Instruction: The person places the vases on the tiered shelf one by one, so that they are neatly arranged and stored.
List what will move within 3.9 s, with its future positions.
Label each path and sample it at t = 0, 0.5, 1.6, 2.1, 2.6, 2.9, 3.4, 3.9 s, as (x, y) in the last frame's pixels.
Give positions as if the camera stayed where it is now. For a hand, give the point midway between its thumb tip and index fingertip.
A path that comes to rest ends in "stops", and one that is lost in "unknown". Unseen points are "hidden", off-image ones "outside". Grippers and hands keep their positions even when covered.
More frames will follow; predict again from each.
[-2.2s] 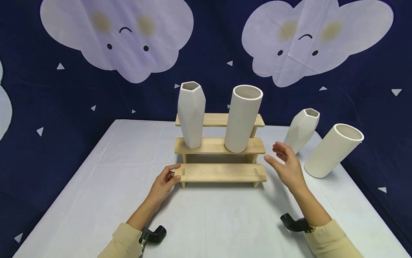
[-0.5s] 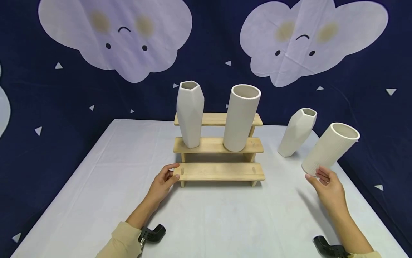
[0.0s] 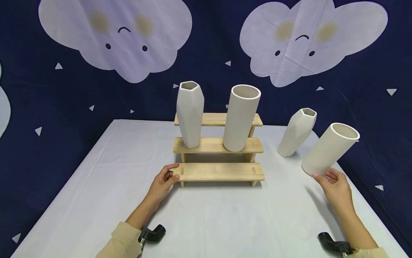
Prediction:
right hand: (323, 172) (325, 169) (322, 163) (322, 160) (322, 159) (322, 159) (323, 161) (319, 162)

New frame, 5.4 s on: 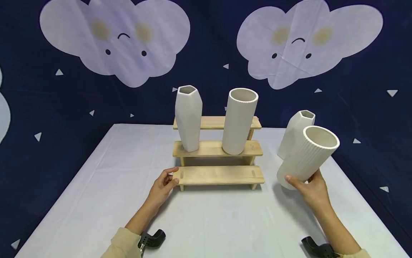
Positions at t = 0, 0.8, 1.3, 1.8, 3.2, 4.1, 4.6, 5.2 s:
white ribbed cylindrical vase: (307, 158) (288, 157) (274, 157) (258, 158) (212, 159) (197, 156) (194, 154) (193, 153)
right hand: (296, 170) (276, 170) (263, 170) (249, 172) (208, 171) (196, 169) stops

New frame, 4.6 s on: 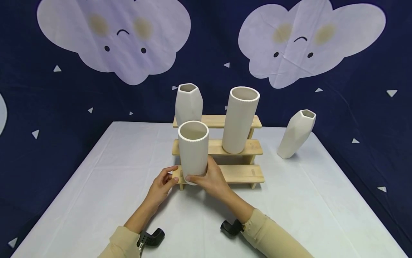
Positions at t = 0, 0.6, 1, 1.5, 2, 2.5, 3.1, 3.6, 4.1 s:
right hand: (192, 166) (194, 167) (196, 169) (195, 168) (195, 168) (202, 170) (220, 173) (238, 173) (261, 169)

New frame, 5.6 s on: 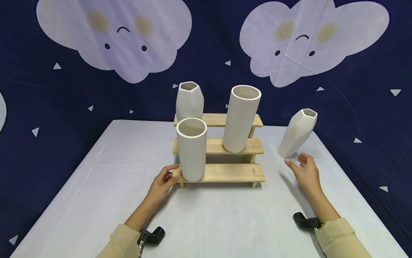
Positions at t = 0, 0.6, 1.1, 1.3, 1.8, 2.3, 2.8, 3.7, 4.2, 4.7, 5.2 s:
white faceted vase: (298, 133) (298, 133) (298, 133) (298, 132) (298, 132) (298, 132) (298, 133) (302, 137) (303, 139) (303, 143) (300, 146)
right hand: (297, 156) (298, 148) (296, 144) (295, 144) (294, 143) (294, 143) (294, 143) (296, 147) (296, 151) (294, 155) (290, 158)

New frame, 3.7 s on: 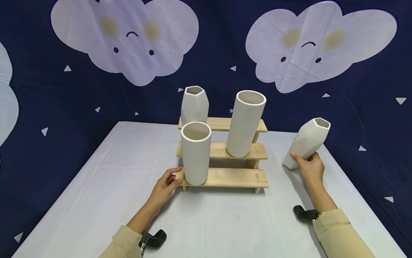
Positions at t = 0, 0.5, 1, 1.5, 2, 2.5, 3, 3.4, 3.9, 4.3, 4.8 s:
white faceted vase: (307, 143) (308, 146) (307, 149) (305, 152) (299, 154) (287, 157) (274, 158) (265, 158) (257, 156) (253, 155) (251, 155)
right hand: (300, 153) (300, 157) (298, 161) (295, 164) (289, 168) (277, 170) (265, 171) (258, 170) (250, 169) (248, 168) (247, 167)

